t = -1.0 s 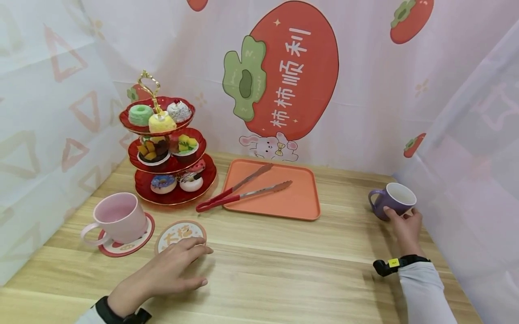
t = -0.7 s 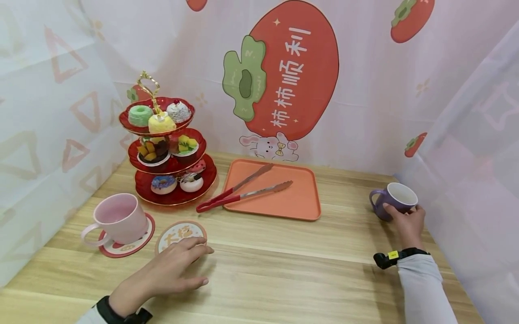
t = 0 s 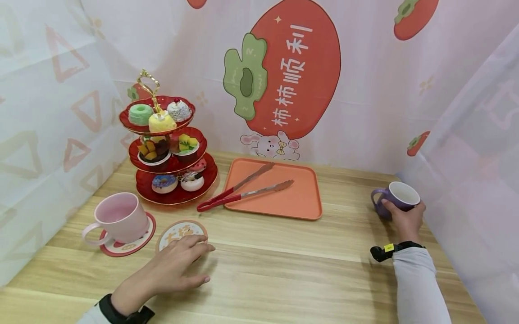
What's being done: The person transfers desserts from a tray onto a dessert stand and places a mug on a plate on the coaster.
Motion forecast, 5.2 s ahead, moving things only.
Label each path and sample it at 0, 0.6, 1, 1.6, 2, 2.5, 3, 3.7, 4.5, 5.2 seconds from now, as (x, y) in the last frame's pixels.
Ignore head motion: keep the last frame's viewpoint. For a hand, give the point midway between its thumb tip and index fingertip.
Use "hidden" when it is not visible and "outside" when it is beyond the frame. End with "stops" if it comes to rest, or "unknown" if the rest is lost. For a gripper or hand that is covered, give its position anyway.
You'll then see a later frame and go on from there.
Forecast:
purple mug with white interior: (397, 200) (397, 200) (395, 199) (375, 203) (361, 207) (340, 213) (317, 220) (294, 229) (276, 232) (275, 231)
left hand: (207, 266) (205, 266) (201, 267) (207, 266) (211, 260) (219, 252) (227, 249) (239, 249) (255, 248) (252, 246)
right hand: (400, 200) (401, 200) (398, 199) (377, 203) (363, 209) (341, 215) (318, 221) (293, 232) (274, 236) (272, 234)

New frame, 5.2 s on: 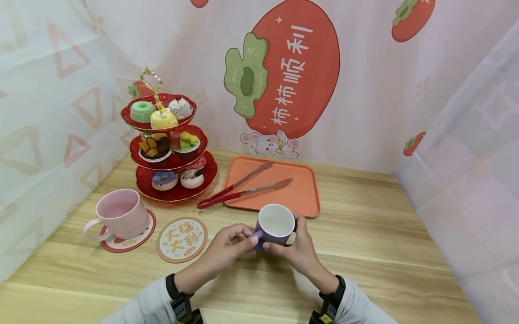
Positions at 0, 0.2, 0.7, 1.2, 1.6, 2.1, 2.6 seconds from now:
purple mug with white interior: (274, 227) (273, 227) (261, 226) (232, 222) (218, 224) (195, 221) (182, 224)
left hand: (252, 242) (252, 242) (234, 238) (204, 233) (190, 233) (162, 235) (147, 235)
right hand: (272, 230) (272, 230) (276, 226) (293, 223) (298, 227) (302, 233) (301, 233)

